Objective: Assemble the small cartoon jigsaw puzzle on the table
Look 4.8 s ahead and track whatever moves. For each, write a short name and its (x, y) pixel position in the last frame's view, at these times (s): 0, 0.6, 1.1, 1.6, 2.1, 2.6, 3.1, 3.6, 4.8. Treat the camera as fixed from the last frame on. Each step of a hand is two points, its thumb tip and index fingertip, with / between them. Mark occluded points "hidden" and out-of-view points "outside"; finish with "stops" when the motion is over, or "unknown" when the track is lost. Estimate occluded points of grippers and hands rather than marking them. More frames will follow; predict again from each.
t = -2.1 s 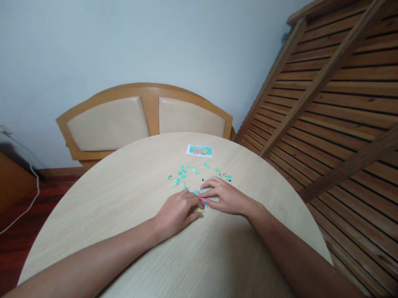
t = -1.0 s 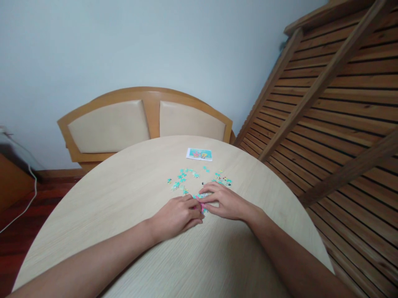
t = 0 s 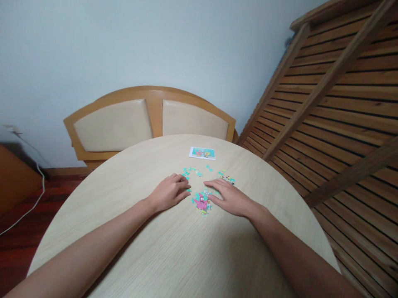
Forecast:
teal puzzle piece: (188, 190) (191, 191) (201, 194) (207, 192) (210, 192) (209, 188) (207, 188) (206, 191) hidden
left hand: (190, 193)/(192, 189) (193, 191)/(192, 194) (199, 193)/(197, 197) (200, 209)/(204, 202) (198, 208)/(202, 202) (200, 210)/(204, 203) (200, 213)/(207, 205) (200, 212)/(207, 205) (201, 212)/(211, 202)
right hand: (208, 197)/(202, 186) (204, 198)/(200, 191) (201, 202)/(200, 192) (208, 195)/(208, 190) (211, 194)/(211, 192) (211, 189)/(212, 188) (210, 191)/(206, 188) (208, 193)/(207, 193) (219, 184)/(218, 185)

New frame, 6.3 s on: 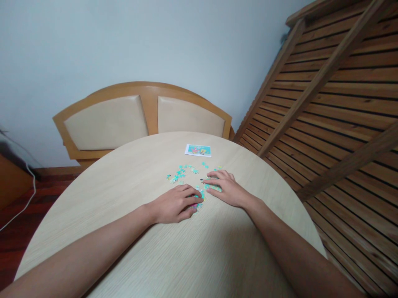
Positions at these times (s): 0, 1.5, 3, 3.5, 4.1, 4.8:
right hand: (208, 189)/(203, 183) (212, 193)/(205, 191) (208, 198)/(203, 191) (208, 199)/(205, 194) (206, 199)/(203, 196) (233, 172)/(232, 173)

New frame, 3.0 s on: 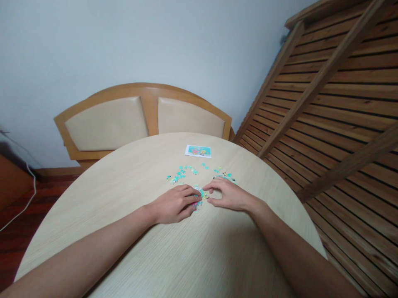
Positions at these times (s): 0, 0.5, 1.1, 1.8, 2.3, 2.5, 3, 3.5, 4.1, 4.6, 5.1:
yellow and brown puzzle piece: hidden hidden hidden (224, 174) (224, 174) (224, 174) (223, 174) (224, 171) (213, 176) (211, 180) (206, 195)
right hand: (208, 199)/(203, 191) (208, 200)/(205, 195) (206, 200)/(204, 197) (233, 173)/(232, 174) (232, 177)/(230, 176) (230, 177)/(228, 176) (225, 176)/(222, 174) (225, 170)/(222, 172) (213, 179)/(210, 176) (211, 183)/(210, 180) (208, 196)/(207, 196)

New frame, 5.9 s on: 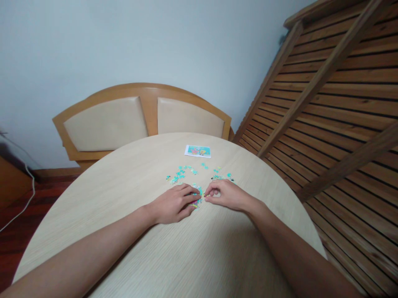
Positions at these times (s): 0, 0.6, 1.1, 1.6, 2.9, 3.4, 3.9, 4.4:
right hand: (205, 199)/(206, 198) (207, 200)/(206, 201) (209, 200)/(207, 205) (213, 184)/(211, 184) (207, 190)/(203, 181) (209, 189)/(205, 185) (212, 190)/(206, 184) (213, 191)/(204, 182)

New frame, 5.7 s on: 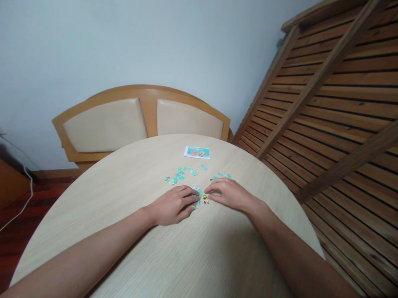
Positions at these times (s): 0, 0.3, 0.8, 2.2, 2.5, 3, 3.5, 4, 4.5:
teal and black puzzle piece: (211, 180) (211, 180) (211, 180) (211, 180) (208, 184) (211, 189) (212, 192) (210, 200) (207, 202)
right hand: (208, 195)/(204, 195) (210, 191)/(208, 193) (231, 176)/(230, 176) (214, 182)/(212, 179) (211, 188)/(207, 186) (215, 188)/(209, 185) (213, 194)/(211, 187) (211, 203)/(210, 198) (207, 208)/(205, 201)

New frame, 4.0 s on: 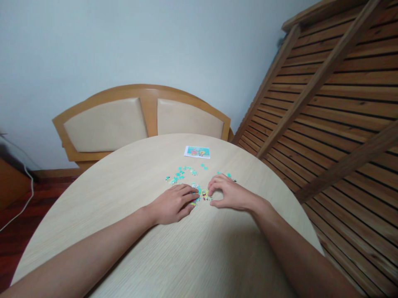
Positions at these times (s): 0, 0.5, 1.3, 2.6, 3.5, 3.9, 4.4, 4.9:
teal and black puzzle piece: (210, 199) (207, 202) (207, 203) hidden (209, 212) stops
teal and white puzzle piece: hidden hidden hidden (175, 181) (195, 186) (202, 184) (200, 186) (199, 189)
left hand: (194, 207)/(202, 199) (195, 207)/(202, 199) (194, 207)/(202, 199) (174, 181)/(175, 180) (193, 191)/(192, 191) (198, 211)/(201, 206) stops
right hand: (211, 203)/(210, 198) (207, 207)/(206, 200) (208, 206)/(208, 204) (204, 204)/(199, 197) (199, 188)/(195, 186) (204, 183)/(202, 183) (202, 186)/(200, 186) (201, 188)/(199, 189)

